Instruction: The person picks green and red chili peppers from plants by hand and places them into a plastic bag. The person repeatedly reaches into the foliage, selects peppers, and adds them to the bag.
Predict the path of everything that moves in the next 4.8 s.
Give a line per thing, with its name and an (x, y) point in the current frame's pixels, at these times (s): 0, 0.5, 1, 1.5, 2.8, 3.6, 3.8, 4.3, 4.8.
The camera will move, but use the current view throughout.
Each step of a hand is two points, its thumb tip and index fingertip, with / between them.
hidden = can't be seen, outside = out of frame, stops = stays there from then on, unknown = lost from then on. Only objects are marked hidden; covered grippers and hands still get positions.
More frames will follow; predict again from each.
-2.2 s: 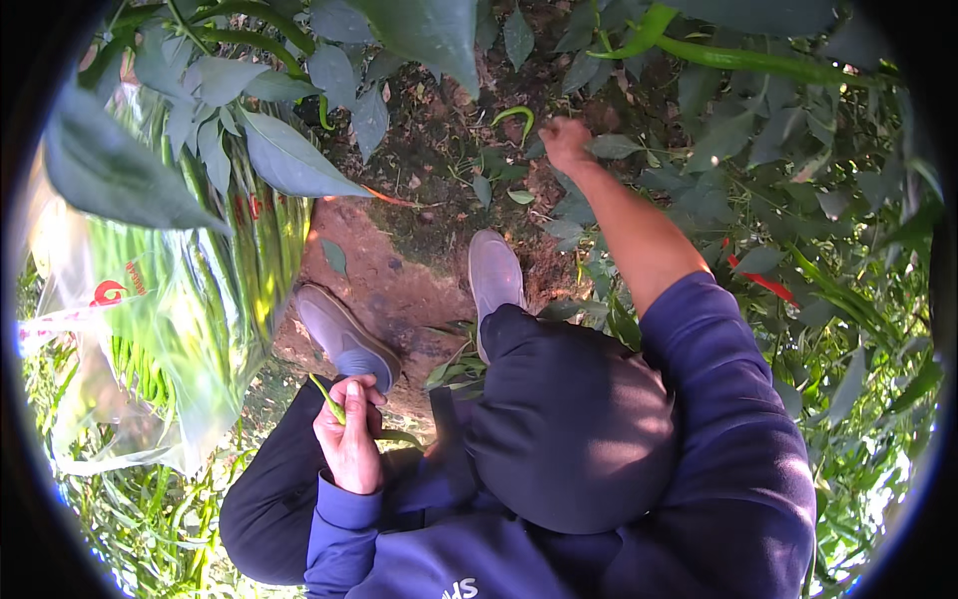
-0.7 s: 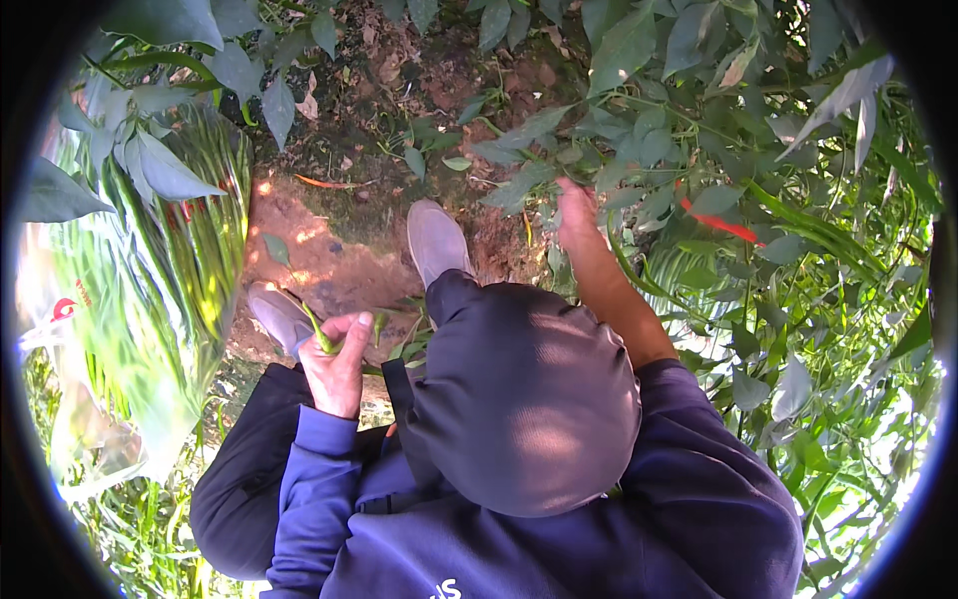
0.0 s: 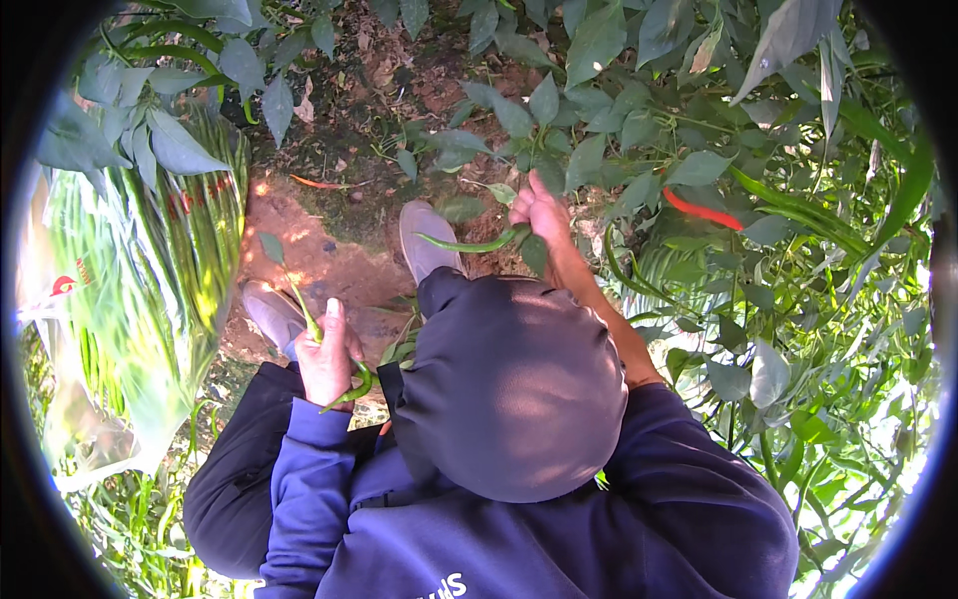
small curved green chili: (332, 359) (313, 330) hidden hidden hidden hidden hidden hidden hidden
long light green chili: (470, 246) (472, 258) (422, 291) (380, 269) (372, 265) (361, 262) stops
left hand: (330, 301)/(347, 341) (323, 297)/(340, 339) (431, 298)/(425, 276) (396, 284)/(390, 298) (387, 280)/(388, 284) (383, 276)/(384, 280) (379, 274)/(382, 279) (376, 276)/(376, 292) (374, 275)/(377, 287)
right hand: (532, 172)/(524, 181) (534, 217)/(518, 229) (419, 179)/(380, 212) (696, 178)/(683, 170) (666, 164)/(652, 162) (603, 118)/(598, 117) (514, 242)/(517, 234) (560, 323)/(551, 303) (623, 143)/(619, 143)

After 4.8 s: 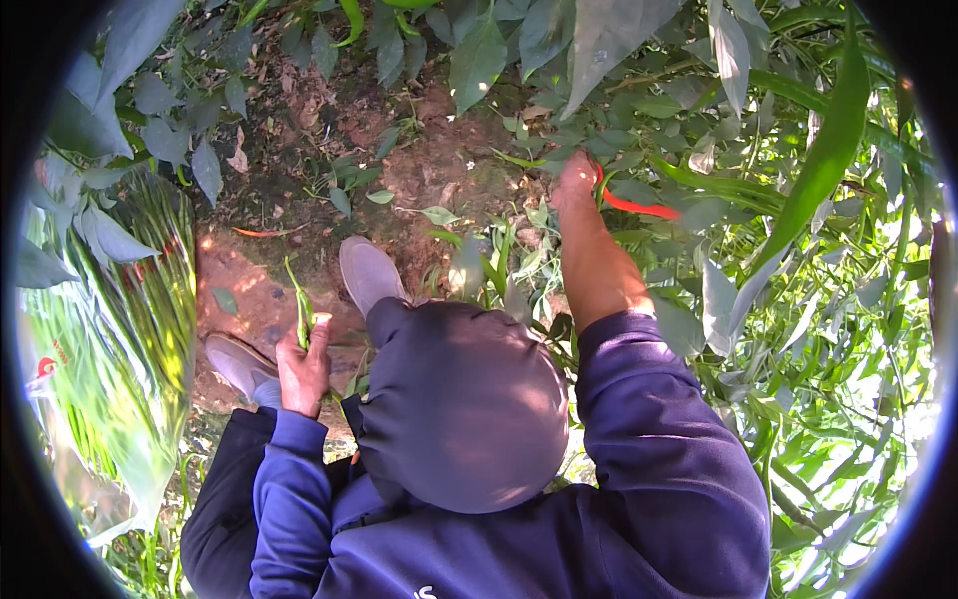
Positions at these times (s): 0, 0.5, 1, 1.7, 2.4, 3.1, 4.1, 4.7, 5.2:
small curved green chili: hidden hidden hidden hidden hidden (240, 440) hidden (218, 559) (216, 550)
long light green chili: (302, 311) (304, 303) (326, 264) (345, 255) (342, 253) (198, 361) hidden (236, 537) (233, 525)
red chili: (633, 207) (633, 207) (633, 207) (633, 207) (629, 276) (406, 413) (123, 403) (221, 488) (198, 492)
left hand: (322, 319)/(327, 329) (327, 313)/(331, 317) (346, 277)/(349, 283) (365, 262)/(365, 268) (362, 268)/(359, 271) (189, 348)/(226, 318) (110, 477)/(108, 409) (120, 541)/(109, 490) (118, 519)/(116, 470)
right hand: (555, 148)/(552, 149) (537, 146)/(533, 149) (508, 181)/(494, 183) (727, 218)/(712, 206) (731, 216)/(703, 215) (61, 209)/(327, 325) (252, 585)/(231, 583) (226, 580)/(162, 528) (217, 534)/(178, 484)

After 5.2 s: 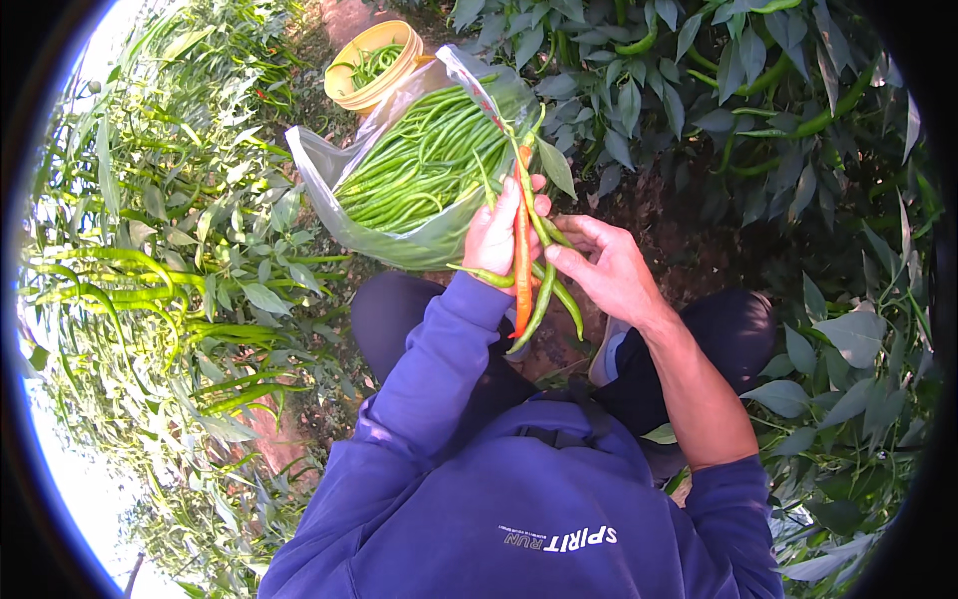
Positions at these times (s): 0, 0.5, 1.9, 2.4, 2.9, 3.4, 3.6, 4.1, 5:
small curved green chili: (491, 277) (518, 255) (322, 156) hidden hidden hidden hidden hidden hidden
long light green chili: (548, 273) hidden (556, 188) (553, 214) (535, 195) (585, 144) (645, 186) (673, 187) (689, 208)
red chili: (522, 255) (511, 215) (357, 127) (362, 42) (359, 52) stops
slender green chili: hidden hidden hidden hidden hidden hidden (844, 308) (844, 308) (842, 363)
left hand: (507, 178)/(537, 180) (506, 175)/(508, 187) (280, 110)/(303, 119) (310, 47)/(332, 49) (383, 97)/(394, 99) (611, 125)/(630, 145) (672, 178)/(683, 204) (701, 185)/(707, 211) (717, 209)/(717, 233)
right hand: (553, 255)/(552, 227) (530, 302)/(536, 255) (612, 217)/(598, 213) (589, 227)/(583, 224) (595, 223)/(581, 216) (663, 199)/(648, 203) (798, 245)/(791, 245) (889, 314)/(888, 309) (915, 328)/(909, 320)

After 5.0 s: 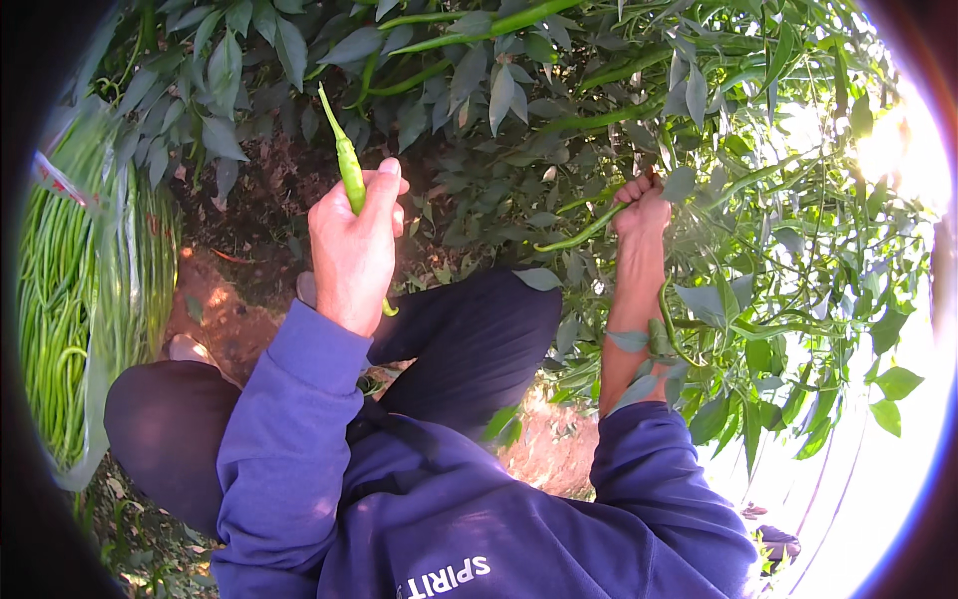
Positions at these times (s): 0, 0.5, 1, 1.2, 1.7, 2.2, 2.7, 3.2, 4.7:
long light green chili: (352, 180) (356, 187) (360, 205) (360, 206) (466, 208) (398, 175) (392, 182) hidden (369, 126)
slender green chili: (584, 232) (563, 239) (543, 241) (527, 234) (482, 193) (408, 152) (402, 153) (510, 107) (395, 121)
long dark green chili: hidden hidden (587, 103) (587, 103) (587, 103) (579, 135) (611, 169) (517, 181) (356, 258)
left hand: (394, 165)/(401, 193) (396, 175)/(403, 200) (400, 195)/(402, 221) (402, 203)/(400, 225) (498, 238)/(499, 232) (437, 197)/(434, 194) (431, 199)/(427, 202) (559, 165)/(552, 155) (399, 165)/(403, 159)
right hand: (659, 173)/(649, 170) (652, 177)/(637, 186) (621, 174)/(616, 159) (617, 179)/(614, 164) (554, 103)/(527, 91) (696, 68)/(681, 59) (725, 87)/(719, 91) (676, 66)/(658, 77) (883, 84)/(871, 79)

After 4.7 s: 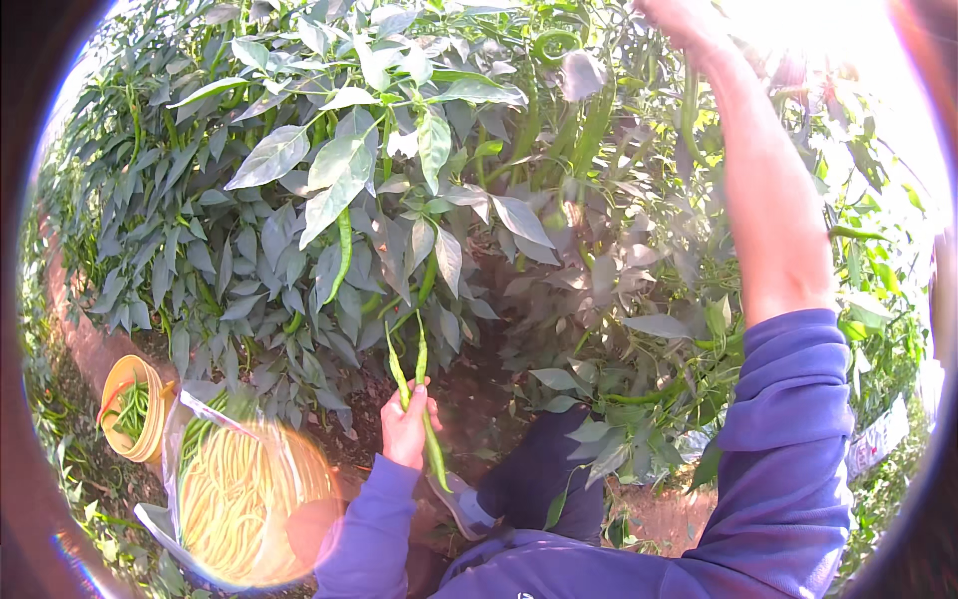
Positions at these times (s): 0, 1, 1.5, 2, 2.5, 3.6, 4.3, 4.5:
long light green chili: (398, 374) (409, 384) (418, 386) (404, 379) (390, 365) hidden hidden hidden
slender green chili: (422, 359) (435, 369) (441, 370) (429, 365) hidden hidden hidden hidden
long dark green chili: (434, 446) (438, 461) (445, 465) (439, 464) (441, 452) hidden hidden hidden
pair of long green chilies: (689, 105) (681, 129) (634, 181) (583, 162) (659, 113) hidden hidden hidden
thick green chili: hidden hidden hidden hidden hidden hidden (577, 165) (596, 161)
left hand: (422, 389)/(428, 383) (432, 398)/(439, 392) (439, 401)/(444, 403) (428, 397)/(433, 400) (426, 381)/(426, 390) (438, 409)/(435, 377) (441, 403)/(437, 375) (449, 405)/(448, 378)
right hand: (635, 4)/(640, 9) (614, 12)/(638, 21) (576, 81)/(600, 99) (558, 72)/(563, 82) outside/(640, 9) (567, 114)/(570, 122) (594, 95)/(594, 103) (630, 62)/(622, 67)

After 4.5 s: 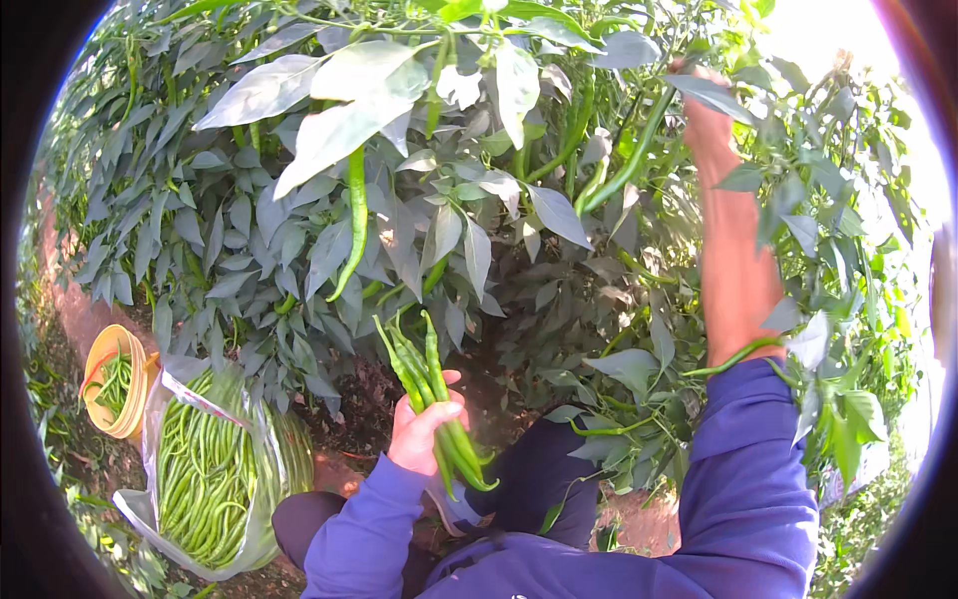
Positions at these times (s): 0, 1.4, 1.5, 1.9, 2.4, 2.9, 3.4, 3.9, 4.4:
bunch of green chilies: (436, 407) (419, 390) (418, 391) (406, 390) (410, 388) (407, 392) (400, 388) (397, 384) (436, 444)
curled green chili: hidden hidden hidden outside (587, 38) (569, 92) (556, 18) (528, 163) (474, 414)
long wavy green chili: hidden hidden hidden hidden hidden hidden hidden (648, 91) (480, 479)
left hand: (453, 406)/(452, 375) (433, 386)/(435, 368) (431, 386)/(434, 369) (419, 386)/(417, 369) (422, 381)/(418, 362) (418, 385)/(415, 366) (413, 386)/(411, 366) (409, 378)/(406, 358) (442, 436)/(461, 413)
right hand: (677, 60)/(668, 64) (593, 0)/(601, 9) outside/(598, 7) outside outside (571, 63)/(561, 62) (568, 7)/(568, 6) outside (435, 353)/(433, 367)

